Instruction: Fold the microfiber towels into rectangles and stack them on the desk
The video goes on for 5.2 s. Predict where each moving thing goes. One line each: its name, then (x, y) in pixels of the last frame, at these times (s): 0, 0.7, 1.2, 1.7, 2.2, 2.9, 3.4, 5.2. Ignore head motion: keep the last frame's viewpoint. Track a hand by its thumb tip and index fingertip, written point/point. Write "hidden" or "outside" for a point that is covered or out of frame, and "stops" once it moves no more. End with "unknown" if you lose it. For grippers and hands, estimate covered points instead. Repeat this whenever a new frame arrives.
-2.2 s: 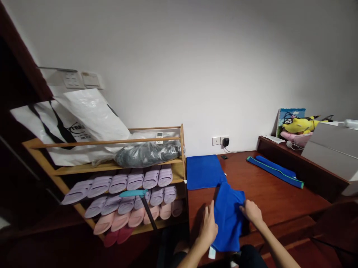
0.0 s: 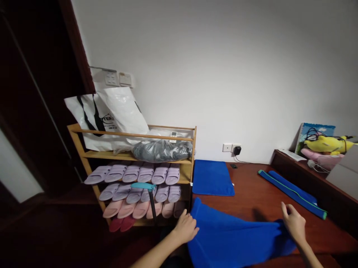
blue microfiber towel: (238, 238) (232, 228) (236, 226) (238, 229) (241, 236) (236, 235) (233, 231) (235, 239)
left hand: (199, 229)/(195, 231) (192, 216)/(191, 215) (199, 219)/(203, 203) (198, 215)/(197, 204) (201, 211)/(205, 205) (195, 207)/(195, 205) (196, 194)/(190, 199) (186, 194)/(182, 196)
right hand: (281, 205)/(283, 210) (286, 206)/(288, 210) (260, 218)/(263, 210) (264, 227)/(268, 216) (282, 245)/(275, 237) (279, 222)/(272, 212) (284, 225)/(279, 225) (301, 228)/(300, 225)

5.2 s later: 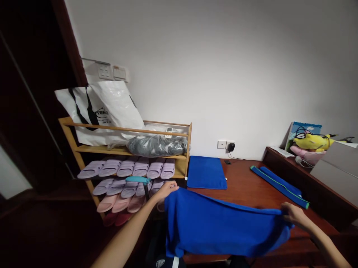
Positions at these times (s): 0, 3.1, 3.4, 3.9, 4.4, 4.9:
blue microfiber towel: (225, 227) (241, 205) (241, 206) (237, 209) (232, 212) (234, 205)
left hand: (180, 187)/(176, 190) (210, 218)/(210, 201) (210, 228)/(212, 208) (209, 234)/(211, 214) unknown

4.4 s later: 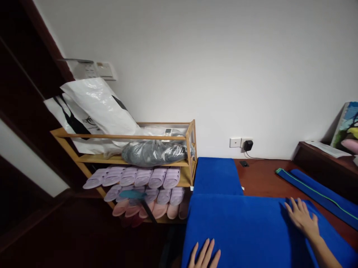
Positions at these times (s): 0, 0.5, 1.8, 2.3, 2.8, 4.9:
blue microfiber towel: (255, 232) (257, 236) (260, 244) (259, 245) (260, 247) (296, 265)
right hand: (285, 205)/(292, 199) (262, 220)/(268, 204) (254, 265)/(254, 240) (253, 266)/(254, 241) (254, 266)/(254, 240) outside

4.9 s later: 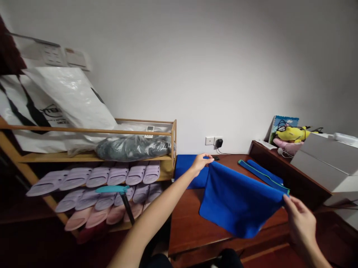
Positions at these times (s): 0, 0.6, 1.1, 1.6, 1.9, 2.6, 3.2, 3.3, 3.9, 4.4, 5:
blue microfiber towel: (241, 199) (215, 182) (209, 181) (210, 189) (211, 205) (202, 223) (201, 214) (199, 214) (199, 220) (202, 232) (202, 238)
blue microfiber towel: (189, 170) (189, 170) (189, 170) (189, 170) (189, 170) (189, 170) (189, 170) (189, 170) (192, 167) (194, 180) (197, 185)
left hand: (216, 159)/(213, 158) (185, 144)/(185, 144) (179, 149)/(179, 146) (179, 161)/(174, 162) (164, 179)/(161, 180) (178, 189)/(174, 189) (179, 186)/(181, 181) (185, 187)/(188, 179) unknown
right hand: (284, 196)/(283, 195) (264, 155)/(261, 154) (254, 160)/(253, 159) (254, 167)/(255, 167) unknown

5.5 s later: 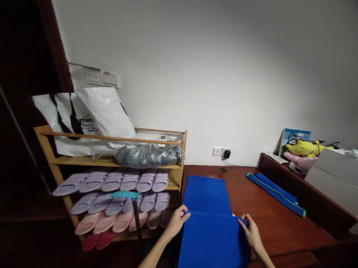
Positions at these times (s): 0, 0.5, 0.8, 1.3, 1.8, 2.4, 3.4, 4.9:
blue microfiber towel: (214, 241) (209, 235) (209, 239) (215, 246) (219, 235) (217, 214) (208, 205) (207, 202)
left hand: (190, 213)/(188, 215) (186, 209)/(188, 205) (187, 208)/(188, 207) (188, 217)/(190, 219) (189, 188)/(188, 190) (193, 172)/(190, 173) (196, 183)/(196, 176) (197, 233)/(201, 220)
right hand: (240, 218)/(241, 222) (232, 213)/(231, 212) (232, 215)/(232, 217) (245, 227)/(245, 229) (259, 197)/(258, 198) (250, 178)/(251, 181) (221, 190)/(224, 182) unknown

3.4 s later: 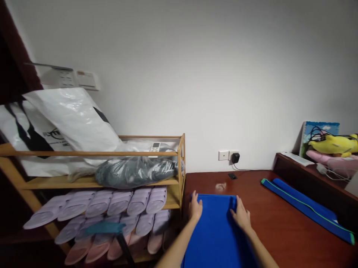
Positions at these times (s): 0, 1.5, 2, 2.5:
blue microfiber towel: (218, 232) (216, 231) (211, 202) (210, 195)
left hand: (201, 200)/(199, 191) outside/(209, 258) (204, 237)/(201, 228) (204, 223)/(199, 215)

